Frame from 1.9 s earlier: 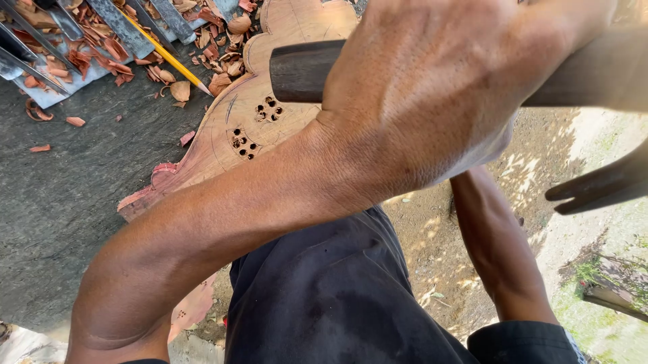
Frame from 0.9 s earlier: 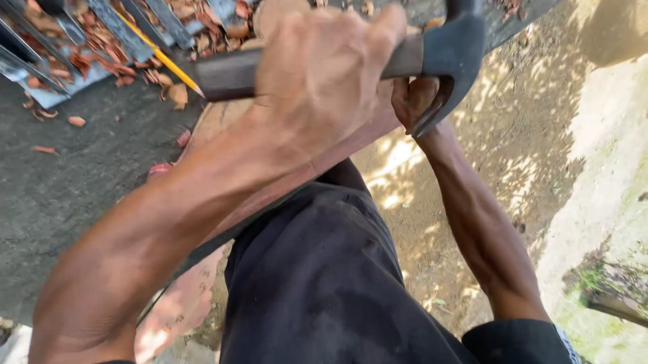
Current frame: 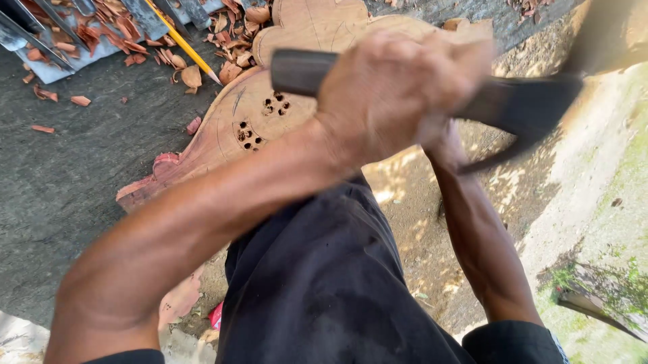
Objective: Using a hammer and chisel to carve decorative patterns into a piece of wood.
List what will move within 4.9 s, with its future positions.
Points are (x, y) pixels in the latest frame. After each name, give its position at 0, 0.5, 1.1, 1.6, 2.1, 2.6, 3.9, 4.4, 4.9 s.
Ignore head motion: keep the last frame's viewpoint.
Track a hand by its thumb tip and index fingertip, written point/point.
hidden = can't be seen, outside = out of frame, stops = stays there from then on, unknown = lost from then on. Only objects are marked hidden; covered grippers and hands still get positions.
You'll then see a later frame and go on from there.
claw hammer: (486, 99) (382, 66) (263, 213) (280, 208) (274, 195) (271, 189) (270, 195) (400, 237) (563, 255)
wide fishtail gouge with wooden handle: (521, 33) (463, 7) outside outside outside outside outside hidden hidden
narrow chisel with black-wrapped handle: hidden hidden outside outside outside outside (442, 58) (428, 85) (421, 25)
left hand: (462, 58)/(451, 56) (348, 68)/(352, 68) (272, 221)/(251, 227) (291, 210)/(267, 221) (283, 207)/(247, 188) (283, 196)/(250, 204) (289, 189)/(266, 210) (433, 228)/(389, 242) (591, 253)/(542, 263)
right hand: (404, 76)/(406, 75) (404, 51)/(410, 41) outside outside outside outside (423, 93)/(425, 79) (414, 114)/(415, 99) (396, 91)/(392, 67)

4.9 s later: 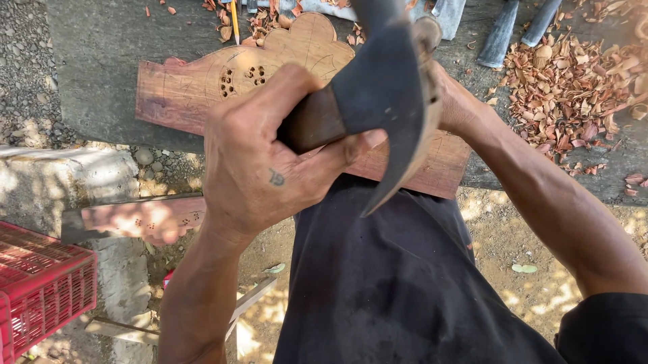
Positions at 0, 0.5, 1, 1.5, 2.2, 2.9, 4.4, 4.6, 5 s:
claw hammer: (334, 111) (377, 88) (378, 108) (400, 94) (314, 92) (313, 91) (380, 80) (372, 83) (393, 99)
narrow chisel with black-wrapped handle: (427, 35) hidden hidden hidden (430, 71) (423, 5) hidden hidden (425, 64)
left hand: (379, 144)/(320, 123) (418, 121)/(362, 90) (365, 121)/(352, 88) (388, 116)/(369, 81) (326, 111)/(301, 108) (322, 113)/(302, 104) (372, 92)/(345, 75) (360, 105)/(338, 58) (378, 114)/(364, 72)
right hand: (398, 95)/(397, 68) (406, 92)/(402, 74) (422, 96)/(415, 88) (416, 72)/(407, 70) (407, 107)/(408, 90) (392, 104)/(391, 84) (415, 110)/(414, 98) (402, 120)/(397, 94) (393, 140)/(386, 99)

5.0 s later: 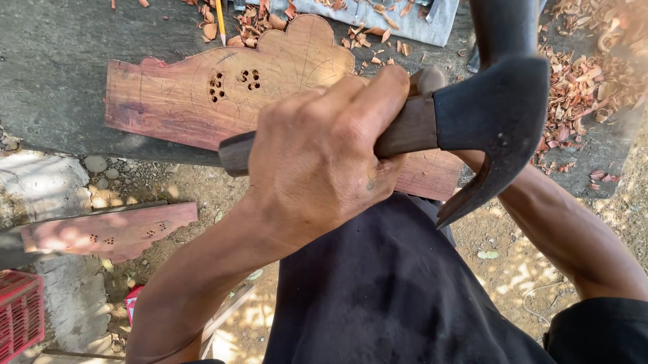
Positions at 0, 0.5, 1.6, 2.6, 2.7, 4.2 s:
claw hammer: (420, 123) (427, 110) (403, 88) (291, 100) (290, 99) (400, 84)
narrow chisel with black-wrapped handle: (429, 81) hidden hidden (402, 61) (419, 66) hidden
left hand: (400, 136)/(394, 91) (412, 128)/(396, 82) (388, 115)/(383, 72) (303, 105)/(279, 109) (303, 105)/(278, 110) (408, 108)/(377, 75)
right hand: (389, 152)/(386, 111) (391, 147)/(382, 104) (392, 124)/(384, 103) (382, 19)/(398, 49) (393, 33)/(408, 59) (400, 109)/(389, 89)

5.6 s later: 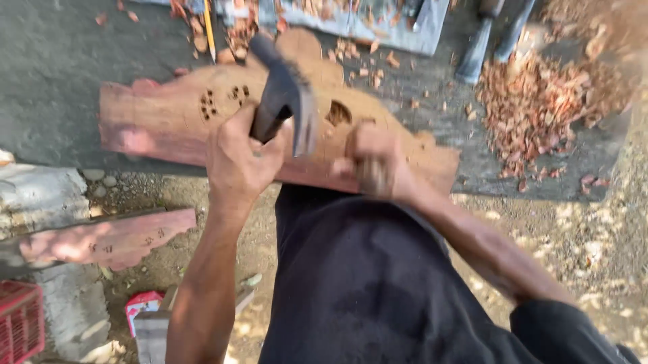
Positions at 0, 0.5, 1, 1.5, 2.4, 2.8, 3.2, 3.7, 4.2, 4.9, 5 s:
claw hammer: (271, 113) (272, 112) (265, 129) (271, 126) (268, 131) (238, 132) (235, 133) (232, 175) (249, 168) (286, 136) (257, 175)
narrow chisel with black-wrapped handle: (373, 172) (462, 91) outside outside stops
flat chisel with dark brown handle: hidden outside outside outside (410, 175) (380, 159) (371, 149) (351, 156) (360, 155) (345, 136) (350, 143)
left hand: (290, 121)/(274, 120) (285, 126)/(259, 134) (272, 141)/(258, 131) (277, 136)/(256, 133) (275, 139)/(255, 135) (237, 143)/(231, 131) (228, 146)/(219, 132) (227, 162)/(232, 150) (269, 141)/(263, 138) (287, 116)/(283, 116) (278, 127)/(270, 127)
right hand: (334, 161)/(354, 155) (453, 46)/(455, 47) outside (492, 25)/(500, 21) (385, 153)/(396, 155) (372, 145)/(383, 149) (364, 136)/(377, 140) (358, 145)/(366, 145) (364, 144)/(371, 144) (353, 135)/(364, 127) (358, 132)/(366, 128)

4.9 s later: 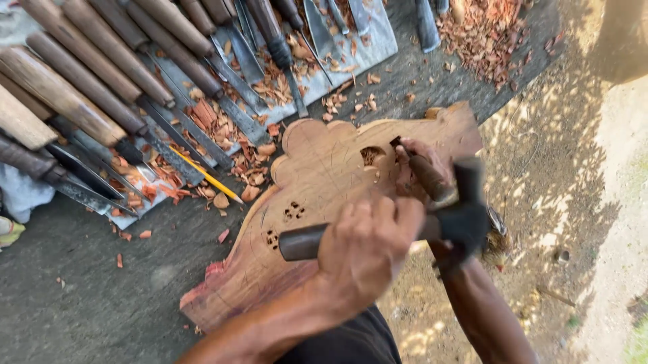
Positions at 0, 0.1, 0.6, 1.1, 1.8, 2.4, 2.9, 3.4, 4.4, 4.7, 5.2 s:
claw hammer: (425, 226) (468, 283) (400, 183) (309, 206) (310, 217) (311, 215) (311, 212) (439, 180) (406, 173) (410, 175) (311, 193)
flat chisel with dark brown handle: (422, 169) (424, 168) (400, 141) (489, 97) (523, 90) (496, 103) (444, 114) (402, 124) hidden hidden (470, 97)
left hand: (403, 208)/(398, 211) (417, 227)/(409, 232) (384, 179)/(378, 173) (308, 227)/(299, 221) (311, 231)/(302, 230) (312, 229)/(302, 224) (304, 230)/(295, 222) (403, 170)/(408, 152) (386, 151)/(380, 155) (398, 159)/(393, 162) (312, 213)/(305, 206)
right hand: (405, 154)/(408, 141) (400, 146)/(406, 139) (389, 146)/(394, 140) (452, 81)/(447, 105) (515, 49)/(497, 89) (441, 113)/(452, 101) (408, 113)/(420, 103) (384, 150)/(399, 135) (395, 127)/(395, 125) (403, 134)/(405, 119) (451, 62)/(439, 91)

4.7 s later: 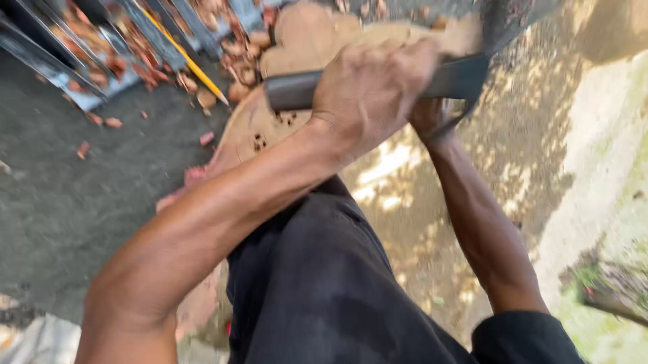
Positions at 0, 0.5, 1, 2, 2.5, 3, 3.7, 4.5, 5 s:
claw hammer: (430, 81) (312, 103) (299, 149) (301, 149) (302, 148) (307, 147) (301, 146) (315, 151) (310, 148)
flat chisel with dark brown handle: hidden (468, 14) outside outside (436, 8) (429, 9) (523, 8) outside outside
left hand: (421, 59)/(414, 64) (311, 127)/(304, 117) (310, 157)/(298, 163) (311, 157)/(300, 157) (311, 157)/(301, 158) (318, 143)/(302, 149) (314, 149)/(301, 156) (315, 162)/(309, 162) (311, 163)/(300, 163)
right hand: (411, 70)/(415, 54) outside/(462, 17) outside outside outside/(434, 7) outside outside outside outside

